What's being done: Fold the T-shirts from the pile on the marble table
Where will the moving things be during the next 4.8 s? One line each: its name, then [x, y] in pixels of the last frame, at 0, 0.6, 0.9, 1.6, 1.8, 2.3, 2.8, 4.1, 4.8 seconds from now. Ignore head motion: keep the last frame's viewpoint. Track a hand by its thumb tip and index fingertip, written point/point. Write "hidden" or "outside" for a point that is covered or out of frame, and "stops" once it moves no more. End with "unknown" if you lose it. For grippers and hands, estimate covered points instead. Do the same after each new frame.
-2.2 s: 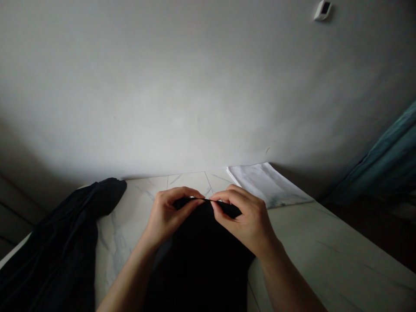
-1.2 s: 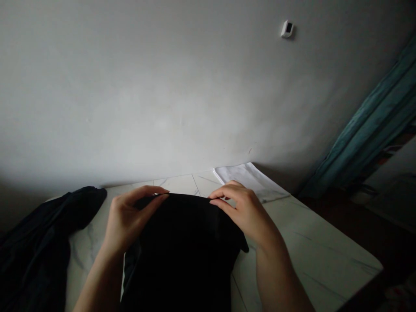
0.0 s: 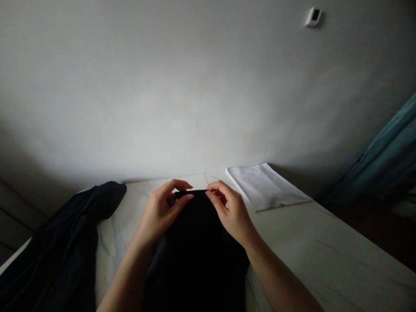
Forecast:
black short-sleeved T-shirt: [196, 257] [202, 250] [206, 253] outside outside outside [180, 302] [195, 241] [204, 271]
left hand: [191, 196]/[189, 192] [163, 198]/[158, 188] [157, 203]/[153, 197] [199, 254]/[201, 253] [196, 254]/[196, 254] [194, 250]/[198, 251] [117, 185]/[121, 184] [158, 146]/[158, 145] [149, 201]/[150, 203]
right hand: [210, 190]/[207, 194] [263, 163]/[262, 164] [266, 160]/[266, 162] [209, 255]/[204, 257] [218, 245]/[213, 252] [210, 250]/[210, 251] [244, 176]/[238, 169] [234, 138]/[235, 138] [248, 178]/[247, 177]

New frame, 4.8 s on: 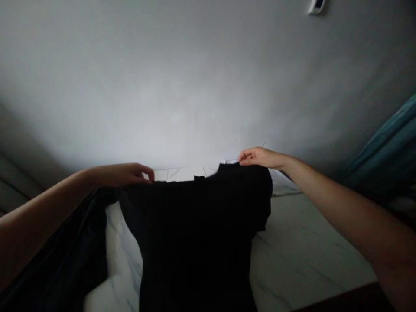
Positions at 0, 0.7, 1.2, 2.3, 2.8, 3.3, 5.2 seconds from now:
black short-sleeved T-shirt: [196, 243] [188, 217] [189, 213] [188, 218] [188, 218] [188, 218] [181, 220]
left hand: [150, 186]/[151, 188] [161, 172]/[162, 173] [163, 171]/[164, 171] [173, 177]/[168, 174] [172, 178]/[168, 172] [145, 209]/[143, 202] [217, 171]/[221, 170]
right hand: [239, 168]/[239, 168] [208, 167]/[208, 169] [208, 167]/[207, 168] [193, 175]/[199, 168] [193, 175]/[199, 168] [225, 194]/[221, 187] unknown

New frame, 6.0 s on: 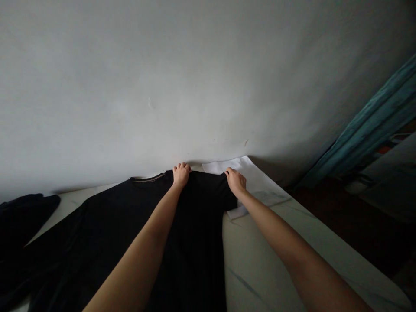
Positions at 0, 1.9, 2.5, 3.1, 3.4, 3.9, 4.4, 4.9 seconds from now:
black short-sleeved T-shirt: [143, 244] outside [143, 278] [150, 244] [144, 247] [150, 280] [150, 280] outside
left hand: [190, 171]/[190, 171] outside [81, 205]/[84, 205] [102, 191]/[101, 191] [108, 193]/[110, 189] [106, 215]/[111, 201] outside outside
right hand: [226, 173]/[226, 174] [246, 279]/[247, 264] [195, 180]/[193, 182] [189, 171]/[192, 171] [183, 173]/[183, 172] [184, 188]/[190, 179] [227, 232]/[229, 221] [237, 252]/[227, 237]

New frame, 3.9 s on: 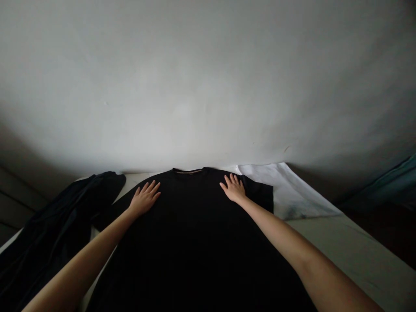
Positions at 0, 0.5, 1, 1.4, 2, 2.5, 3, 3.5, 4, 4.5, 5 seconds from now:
black short-sleeved T-shirt: [194, 239] [194, 239] [199, 281] [198, 271] [193, 227] [192, 226] [190, 224] stops
left hand: [158, 195]/[160, 185] [119, 270]/[115, 257] [100, 297]/[114, 271] [140, 231]/[142, 229] [163, 174]/[162, 175] [165, 172]/[166, 172] [207, 170]/[204, 167] [209, 172]/[210, 170] [208, 171]/[211, 168] [206, 170]/[208, 167] [206, 169]/[208, 165]
right hand: [221, 184]/[225, 176] [267, 231]/[269, 221] [277, 252]/[265, 235] [243, 209]/[239, 203] [214, 171]/[213, 169] [218, 170]/[217, 168] [234, 176]/[237, 175] [248, 186]/[257, 185] [224, 172]/[224, 170] stops

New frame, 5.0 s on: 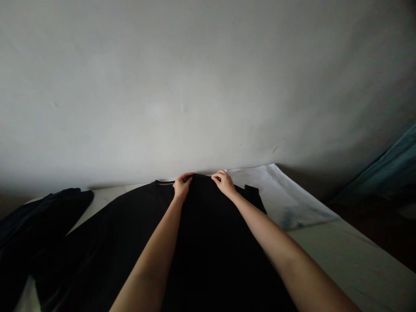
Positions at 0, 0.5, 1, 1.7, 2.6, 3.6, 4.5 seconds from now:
black short-sleeved T-shirt: [172, 246] [173, 247] [171, 246] [175, 254] [183, 249] [184, 248] [179, 272]
left hand: [191, 178]/[193, 173] [192, 180]/[194, 175] [212, 187]/[214, 182] [201, 186]/[206, 181] [117, 202]/[119, 198] [118, 196]/[116, 204] [128, 199]/[136, 200]
right hand: [213, 177]/[211, 178] [213, 179]/[214, 179] [216, 175]/[217, 176] [202, 193]/[202, 182] [152, 183]/[156, 180] [151, 184]/[151, 185] [134, 206]/[141, 193]

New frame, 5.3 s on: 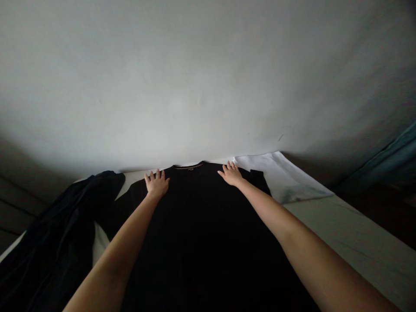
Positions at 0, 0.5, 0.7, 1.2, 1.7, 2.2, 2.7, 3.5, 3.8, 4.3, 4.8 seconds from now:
black short-sleeved T-shirt: [198, 236] [198, 236] [198, 236] [198, 236] [198, 236] [196, 257] [194, 249] [197, 243] [197, 241] [197, 258] [197, 258]
left hand: [169, 179]/[166, 172] [160, 198]/[160, 187] [190, 215]/[190, 200] [178, 262]/[181, 237] [154, 273]/[154, 251] [207, 248]/[212, 229] [248, 209]/[256, 209] [265, 200]/[266, 203] [267, 202]/[265, 202] [247, 206]/[249, 197] [138, 248]/[147, 228]
right hand: [219, 172]/[222, 166] [224, 192]/[229, 182] [195, 215]/[193, 202] [227, 246]/[228, 223] [282, 239]/[287, 230] [273, 218]/[269, 226] [276, 222]/[274, 218] [291, 244]/[294, 242] [298, 254]/[300, 251] [245, 256]/[241, 233] [272, 264]/[279, 237]

